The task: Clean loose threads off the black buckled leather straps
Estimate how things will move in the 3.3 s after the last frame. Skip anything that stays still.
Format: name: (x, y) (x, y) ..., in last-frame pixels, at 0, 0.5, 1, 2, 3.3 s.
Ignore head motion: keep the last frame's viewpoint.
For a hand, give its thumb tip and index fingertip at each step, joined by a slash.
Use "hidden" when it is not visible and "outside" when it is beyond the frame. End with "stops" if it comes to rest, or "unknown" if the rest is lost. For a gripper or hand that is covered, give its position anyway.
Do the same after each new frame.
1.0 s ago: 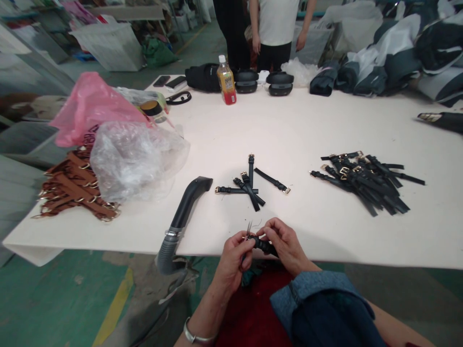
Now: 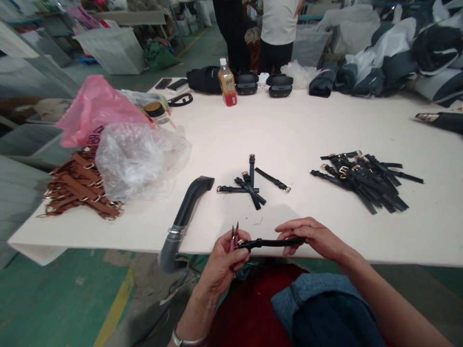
pink-handled thread snips: (234, 240) (233, 234) (245, 235) (262, 239) (245, 238)
black buckled leather strap: (271, 243) (270, 234) (289, 215) (279, 224) hidden
left hand: (250, 250)/(247, 241) (245, 238)/(242, 227) (248, 234)/(252, 231) (267, 239)/(268, 245) (249, 236)/(252, 238)
right hand: (292, 231)/(276, 233) (279, 232)/(268, 245) (285, 216)/(289, 224) (274, 226)/(273, 227) (281, 177)/(281, 178)

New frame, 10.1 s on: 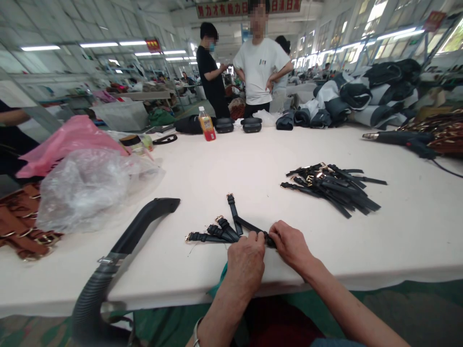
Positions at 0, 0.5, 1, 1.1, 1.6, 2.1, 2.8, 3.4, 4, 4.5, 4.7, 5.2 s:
pink-handled thread snips: hidden hidden (257, 243) (249, 243) (245, 251) (255, 251) (262, 278) (236, 261) (243, 256) (242, 263) (244, 268) (249, 270)
black buckled leather strap: (259, 232) (257, 233) (258, 236) (258, 236) (257, 239) (272, 252) (268, 280) (259, 302) (272, 274) (273, 254) stops
left hand: (254, 248)/(262, 239) (258, 245)/(263, 244) (252, 247)/(257, 238) (246, 249)/(249, 237) (245, 253)/(247, 248) (259, 254)/(258, 257) (256, 281)/(265, 288) (251, 270)/(246, 281) (255, 266)/(246, 274) (241, 267)/(246, 260) (241, 275)/(247, 270) (243, 275)/(250, 269)
right hand: (272, 233)/(272, 238) (271, 233)/(271, 237) (282, 232)/(285, 243) (288, 245)/(299, 259) (278, 248)/(276, 246) (282, 253)/(287, 253) (273, 277)/(277, 278) (265, 271)/(262, 255) (257, 267)/(253, 268) (254, 256)/(252, 264) stops

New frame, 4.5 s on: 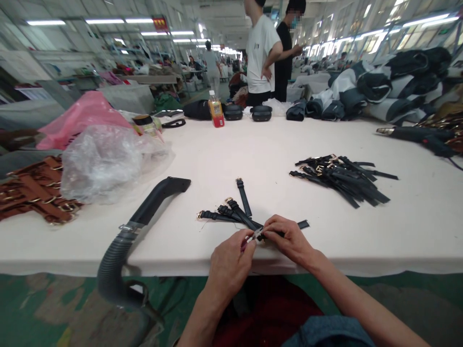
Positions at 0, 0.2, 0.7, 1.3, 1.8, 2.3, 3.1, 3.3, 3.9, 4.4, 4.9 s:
pink-handled thread snips: (252, 238) (254, 243) (258, 245) (251, 238) (248, 235) (251, 243) (232, 238) (209, 242) (208, 253) (192, 250) (204, 253)
black buckled leather strap: (285, 229) (285, 229) (286, 229) (284, 233) (281, 231) (285, 249) (287, 237) (328, 197) (336, 202) stops
black buckled leather strap: (244, 198) (244, 198) (244, 198) (244, 198) (244, 198) (244, 198) (244, 198) (244, 198) (243, 198) (247, 251) (248, 263)
left hand: (252, 241)/(256, 236) (251, 248)/(256, 245) (253, 249)/(259, 244) (261, 245)/(256, 227) (261, 244)/(257, 235) (269, 259)/(263, 248) (250, 243)/(245, 238) (225, 244)/(224, 239) (223, 254)/(223, 251) (201, 245)/(207, 235) (219, 255)/(222, 256)
right hand: (264, 233)/(261, 239) (265, 233)/(264, 239) (264, 235)/(262, 239) (276, 224)/(279, 233) (306, 293)/(298, 281) (276, 258)/(270, 248) (282, 239)/(278, 233) (313, 198)/(314, 193) (237, 189)/(242, 191) (244, 256)/(239, 246) (233, 277)/(234, 265)

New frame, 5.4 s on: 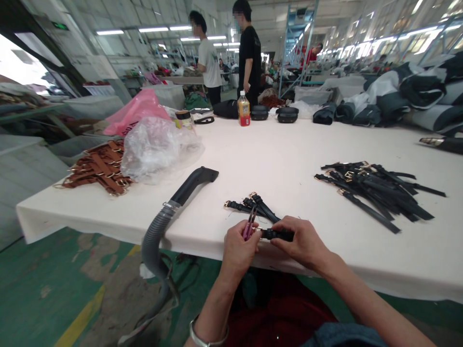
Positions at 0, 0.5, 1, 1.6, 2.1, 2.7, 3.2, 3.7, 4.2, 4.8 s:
pink-handled thread snips: (250, 225) (260, 226) (261, 234) (263, 234) (263, 233) (263, 233) (251, 226) (263, 225) (259, 219) (255, 217)
black buckled leather strap: (282, 235) (291, 232) (290, 230) (290, 230) (291, 230) (290, 230) (290, 230) (292, 232) (285, 234) (285, 231)
left hand: (262, 232)/(259, 229) (262, 228)/(262, 225) (259, 238)/(262, 234) (260, 235)/(264, 236) (259, 234)/(265, 237) (259, 234)/(265, 236) (258, 230)/(260, 220) (269, 234)/(267, 229) (267, 227)/(265, 227) (264, 226)/(263, 225)

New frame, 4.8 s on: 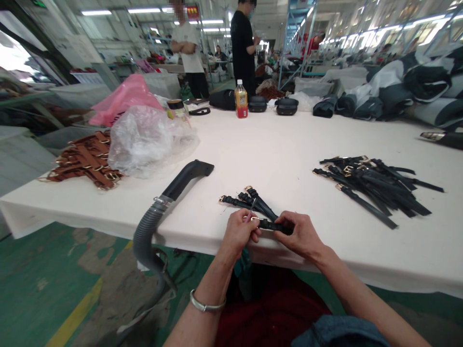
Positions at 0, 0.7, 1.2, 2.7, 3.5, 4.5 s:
pink-handled thread snips: (250, 213) (253, 214) (246, 221) (253, 229) (255, 230) (255, 233)
left hand: (260, 222)/(258, 221) (258, 223)/(259, 221) (253, 222)/(253, 216) (253, 230)/(259, 230) (251, 232)/(258, 227) (252, 236)/(258, 227)
right hand: (277, 233)/(276, 230) (271, 226)/(271, 232) (269, 221)/(268, 225) (270, 221)/(268, 227) (273, 228)/(272, 228) (274, 222)/(273, 227)

